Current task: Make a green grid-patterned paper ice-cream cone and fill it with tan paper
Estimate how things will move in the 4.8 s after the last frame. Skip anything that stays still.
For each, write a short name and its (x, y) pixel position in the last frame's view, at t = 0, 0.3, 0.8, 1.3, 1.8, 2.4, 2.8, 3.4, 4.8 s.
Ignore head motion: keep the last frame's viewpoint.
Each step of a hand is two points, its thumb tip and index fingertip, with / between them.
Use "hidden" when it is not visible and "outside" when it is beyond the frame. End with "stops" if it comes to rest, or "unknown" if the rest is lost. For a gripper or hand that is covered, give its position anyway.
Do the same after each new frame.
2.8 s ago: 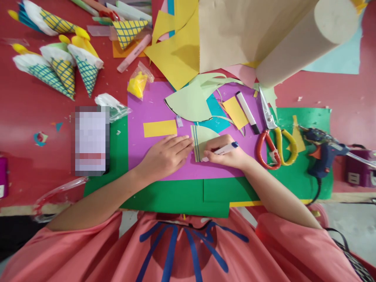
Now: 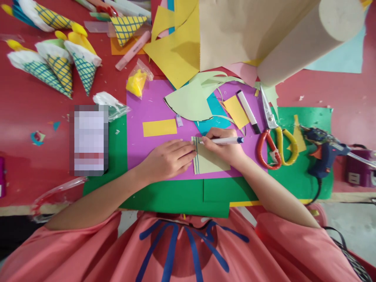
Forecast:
light green quarter-circle paper: (208, 159) (208, 159) (208, 157) (207, 159) (206, 159) (207, 154) (205, 145) (205, 146) (204, 143)
white marker with blue end: (223, 141) (222, 142) (236, 135) (224, 145) (223, 147) (240, 137) (233, 141) (223, 138) (223, 143)
left hand: (189, 160)/(198, 155) (189, 160)/(197, 154) (188, 157)/(195, 150) (187, 155)/(194, 147) (187, 155)/(194, 147) (186, 153)/(193, 144) (186, 150)/(193, 135) stops
right hand: (202, 138)/(209, 147) (202, 140)/(209, 148) (213, 127)/(213, 138) (205, 141)/(211, 149) (204, 143)/(211, 150) (221, 127)/(215, 122) (219, 132)/(209, 131) (204, 134)/(209, 140) (204, 142)/(213, 149)

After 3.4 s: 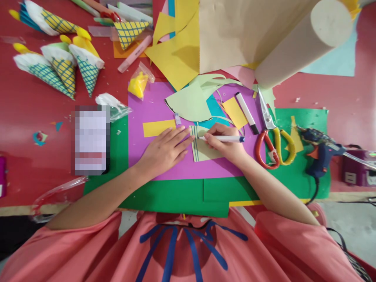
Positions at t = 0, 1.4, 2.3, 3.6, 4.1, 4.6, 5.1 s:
white marker with blue end: (222, 139) (222, 143) (220, 147) (229, 140) (222, 132) stops
right hand: (204, 134)/(209, 141) (204, 142)/(212, 149) (204, 149)/(215, 154) (207, 140)/(213, 147) (206, 129)/(204, 128) stops

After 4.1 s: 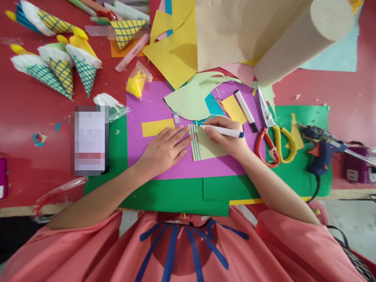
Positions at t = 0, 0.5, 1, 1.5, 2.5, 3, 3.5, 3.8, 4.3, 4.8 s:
white marker with blue end: (222, 130) (220, 130) (221, 131) (222, 132) (223, 135) (223, 137) (223, 139) (223, 140) (221, 144) (221, 147)
right hand: (205, 128)/(203, 127) (204, 127)/(202, 127) (204, 128)/(203, 129) (205, 129)/(206, 134) (206, 133)/(209, 139) (205, 136)/(211, 143) (205, 138)/(212, 148) (204, 140)/(214, 148) (204, 145)/(218, 152) (203, 148)/(218, 156)

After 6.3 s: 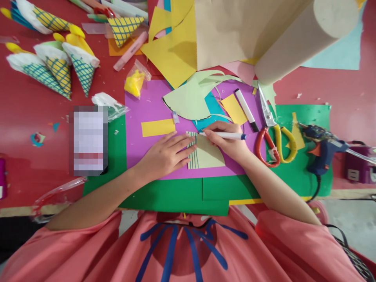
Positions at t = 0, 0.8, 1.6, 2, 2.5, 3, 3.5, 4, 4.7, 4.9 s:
light green quarter-circle paper: (204, 153) (204, 153) (203, 153) (203, 152) (202, 145) (202, 146) (201, 143) stops
white marker with blue end: (223, 135) (222, 135) (223, 138) (228, 137) (222, 138) (222, 139) (222, 140) (222, 142) (221, 147) (221, 148)
left hand: (188, 158)/(196, 147) (188, 158)/(197, 148) (187, 156)/(196, 145) (187, 156)/(196, 145) (187, 154)/(195, 138) stops
right hand: (205, 131)/(204, 136) (204, 131)/(204, 136) (203, 135)/(205, 142) (207, 133)/(208, 141) (203, 133)/(203, 138) (203, 135)/(205, 142) (204, 139)/(209, 147) (204, 143)/(211, 152) (204, 149)/(214, 156) (204, 150)/(215, 157)

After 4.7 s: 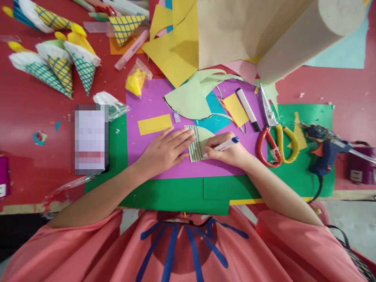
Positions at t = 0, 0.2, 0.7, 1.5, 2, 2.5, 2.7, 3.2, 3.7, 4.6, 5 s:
light green quarter-circle paper: (201, 142) (202, 142) (202, 143) (202, 151) (202, 152) (202, 152) (202, 151) (202, 151) (200, 145) stops
white marker with blue end: (222, 146) (222, 148) (228, 141) (223, 134) (223, 135) (224, 136) (224, 137) (224, 138) (226, 138) (222, 140) (222, 142)
left hand: (188, 154)/(196, 138) (188, 153)/(197, 138) (188, 153)/(196, 138) (188, 156)/(198, 146) (188, 156)/(197, 145) (190, 158)/(196, 142) (189, 157)/(196, 142) (189, 157)/(196, 142) (187, 153)/(194, 137) stops
right hand: (205, 149)/(215, 155) (204, 150)/(216, 156) (209, 145)/(212, 153) (206, 130)/(205, 135) (206, 130)/(205, 137) (205, 133)/(206, 140) (206, 134)/(206, 141) (204, 136)/(207, 145) (208, 131)/(208, 139) (203, 138)/(207, 146) (203, 141)/(210, 149)

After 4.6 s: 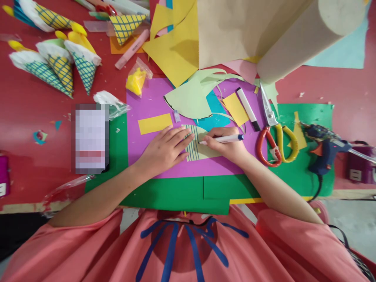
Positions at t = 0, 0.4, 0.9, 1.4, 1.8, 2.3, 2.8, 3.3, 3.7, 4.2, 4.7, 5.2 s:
light green quarter-circle paper: (199, 143) (199, 143) (199, 143) (198, 140) (198, 140) (198, 140) (199, 140) (202, 152) stops
white marker with blue end: (222, 139) (222, 141) (227, 140) (222, 144) (221, 146) (221, 148) (253, 131) (229, 134) (228, 134) (228, 135) (233, 132) (227, 129)
left hand: (188, 152)/(195, 137) (188, 152)/(195, 137) (187, 152)/(196, 136) (186, 150)/(192, 133) (187, 149)/(192, 133) (187, 149)/(192, 133) (185, 149)/(192, 134) (187, 159)/(198, 145) stops
right hand: (204, 137)/(208, 145) (203, 140)/(210, 149) (206, 140)/(212, 149) (204, 141)/(207, 149) (203, 145)/(211, 153) (204, 148)/(212, 156) (247, 121)/(228, 114) (212, 131)/(211, 131) (209, 130)/(210, 135) (209, 131)/(210, 135) (212, 128)/(211, 132) (205, 125)/(210, 134)

